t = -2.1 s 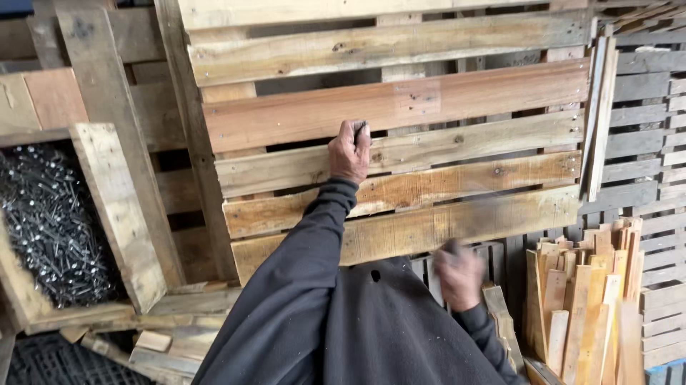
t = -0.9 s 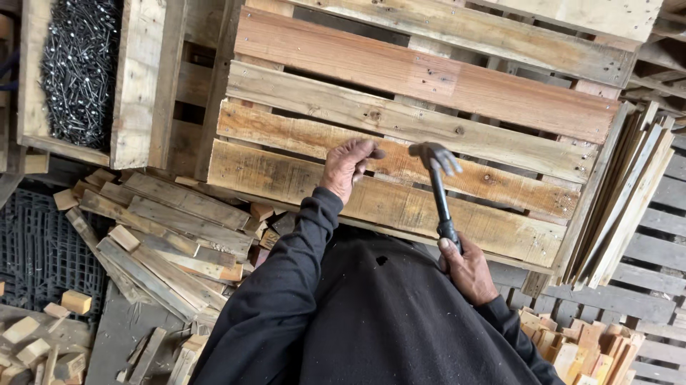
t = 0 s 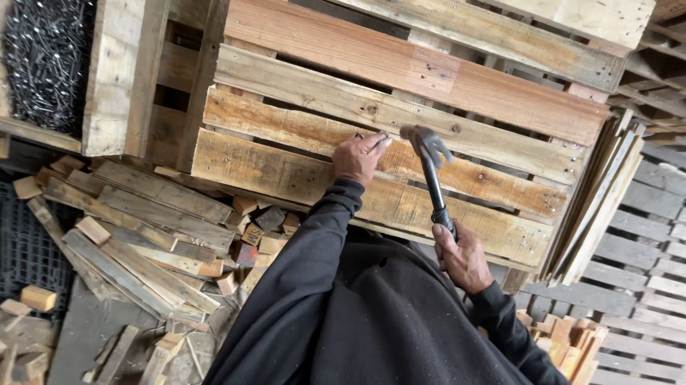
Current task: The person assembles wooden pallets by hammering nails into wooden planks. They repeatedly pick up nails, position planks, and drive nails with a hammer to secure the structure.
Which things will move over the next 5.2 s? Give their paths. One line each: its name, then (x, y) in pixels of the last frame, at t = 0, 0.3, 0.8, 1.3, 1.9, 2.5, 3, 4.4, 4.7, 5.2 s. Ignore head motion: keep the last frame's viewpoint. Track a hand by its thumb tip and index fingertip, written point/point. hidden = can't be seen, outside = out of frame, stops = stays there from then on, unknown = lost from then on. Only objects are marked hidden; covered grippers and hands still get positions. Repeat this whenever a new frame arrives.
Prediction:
claw hammer with black grip: (434, 187) (425, 189) (423, 184) (429, 187) (457, 172) (442, 190) (438, 205) (448, 246) (447, 243) (499, 247)
handful of nails: (379, 142) (383, 149) (354, 95) (359, 97) (354, 98) (309, 102) hidden (401, 181) (408, 179) (389, 132)
left hand: (388, 140)/(384, 134) (393, 148)/(388, 144) (361, 86)/(354, 97) (360, 89)/(356, 96) (358, 87)/(357, 93) (314, 97)/(320, 99) (353, 131)/(349, 127) (405, 184)/(407, 181) (409, 177)/(419, 169) (397, 135)/(395, 133)
right hand: (438, 230)/(436, 235) (432, 229)/(431, 233) (439, 220)/(436, 223) (447, 218)/(442, 228) (460, 224)/(456, 229) (439, 234)/(435, 235) (427, 245)/(423, 253) (417, 279)/(410, 280) (427, 280)/(417, 284) (462, 299)/(450, 297)

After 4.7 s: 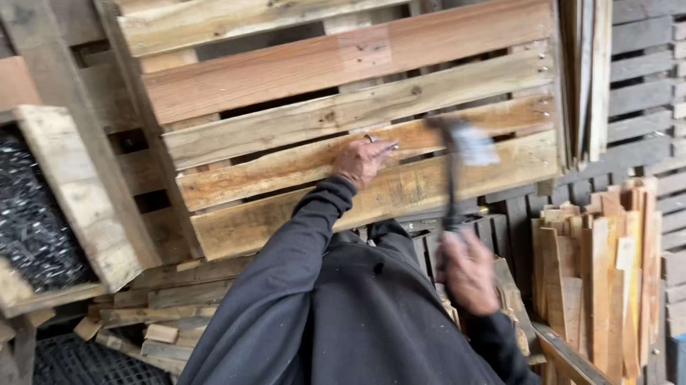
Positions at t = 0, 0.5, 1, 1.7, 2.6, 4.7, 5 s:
claw hammer with black grip: (452, 190) (502, 166) (525, 157) (481, 211) (452, 224) (428, 237) (574, 252)
handful of nails: (388, 148) (348, 114) (350, 111) (339, 135) (382, 179) (347, 152) (350, 151)
left hand: (388, 145)/(393, 133) (355, 113)/(354, 112) (355, 108)/(355, 99) (327, 120)/(335, 122) (388, 183)/(389, 177) (352, 147)/(350, 148) (358, 151)/(356, 151)
right hand: (450, 234)/(443, 241) (492, 232)/(481, 235) (521, 218)/(509, 226) (442, 227)/(434, 227) (440, 269)/(433, 268) (423, 254)/(422, 258) (496, 264)/(478, 264)

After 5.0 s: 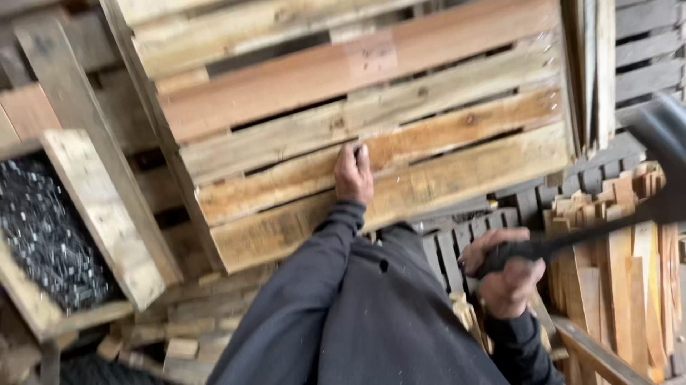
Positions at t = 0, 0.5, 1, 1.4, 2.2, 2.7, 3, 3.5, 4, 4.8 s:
claw hammer with black grip: (584, 233) (430, 211) (408, 125) (374, 118) (35, 203) (78, 236) stops
handful of nails: (357, 151) (352, 144) (326, 145) hidden hidden hidden hidden hidden hidden hidden
left hand: (365, 151)/(363, 151) (354, 140)/(354, 140) (304, 134)/(317, 131) (105, 227)/(127, 216) outside outside/(33, 115) (91, 115)/(143, 19) (189, 142)/(280, 9) (390, 104)/(471, 63) (506, 89)/outside
right hand: (508, 251)/(490, 252) (447, 236)/(455, 238) (433, 143)/(437, 154) (377, 130)/(387, 138) (108, 192)/(132, 215) (99, 179)/(96, 171) (184, 112)/(164, 93) (344, 150)/(336, 94) (457, 179)/(465, 149) (596, 118)/(553, 34)

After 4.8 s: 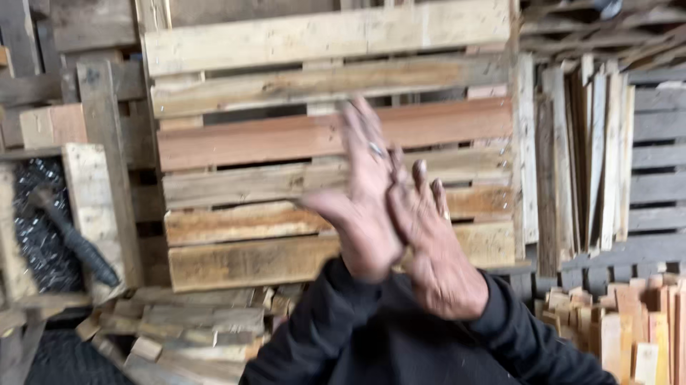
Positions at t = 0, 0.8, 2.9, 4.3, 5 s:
wooden pallet with one pink plank: (334, 139) (334, 142) (399, 46) (323, 67) (280, 161)
left hand: (313, 208)/(363, 119) (293, 268)/(316, 239) (362, 62)/(321, 34) (210, 128)/(196, 90) (305, 266)/(264, 224)
right hand: (397, 243)/(385, 167) (441, 264)/(421, 235) outside (528, 154)/(532, 133) (397, 193)/(406, 191)

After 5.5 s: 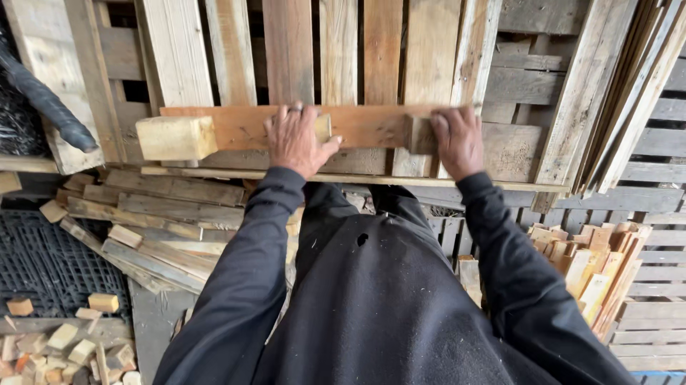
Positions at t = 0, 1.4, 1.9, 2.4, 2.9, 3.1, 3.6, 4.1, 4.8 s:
claw hammer with black grip: (27, 86) (227, 43) (339, 67) (287, 74) (278, 75) (227, 59) (294, 63) (250, 52) (292, 67)
wooden pallet with one pink plank: (316, 37) outside stops
left hand: (339, 143)/(316, 114) (261, 152)/(275, 147) (121, 120)/(108, 127) (129, 119)/(150, 107) (122, 124)/(126, 110) (126, 110)/(166, 111) (117, 117)/(126, 102) (141, 111)/(122, 89) (132, 117)/(167, 109)
right hand: (437, 118)/(438, 115) (212, 116)/(228, 104) (371, 90)/(387, 75) (304, 62)/(308, 39) (306, 57)/(296, 55) (228, 99)/(237, 94) (316, 66)/(328, 51) (248, 56)/(259, 29) (290, 84)/(288, 81)

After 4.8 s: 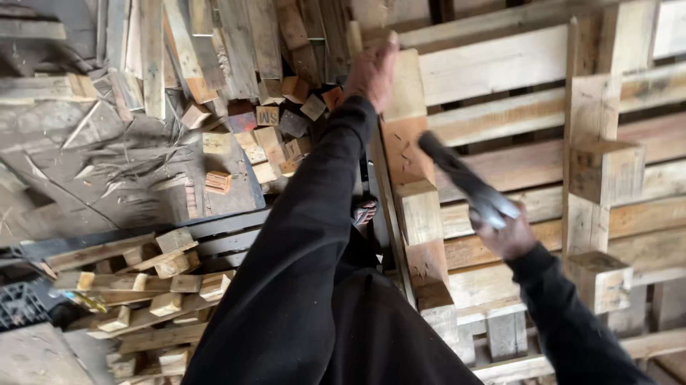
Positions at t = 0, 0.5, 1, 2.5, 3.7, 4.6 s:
claw hammer with black grip: (477, 195) (482, 304) (479, 287) (470, 338) (383, 289) (373, 318)
left hand: (394, 33)/(397, 59) (461, 149)/(452, 148) (455, 199)/(431, 194) (430, 197)/(412, 199) (439, 194)/(418, 191) (440, 209)/(420, 204)
right hand: (475, 208)/(474, 202) (490, 339)/(499, 331) (487, 323)/(501, 320) (425, 343)/(411, 335) (348, 304)/(345, 307) (348, 330)/(359, 342)

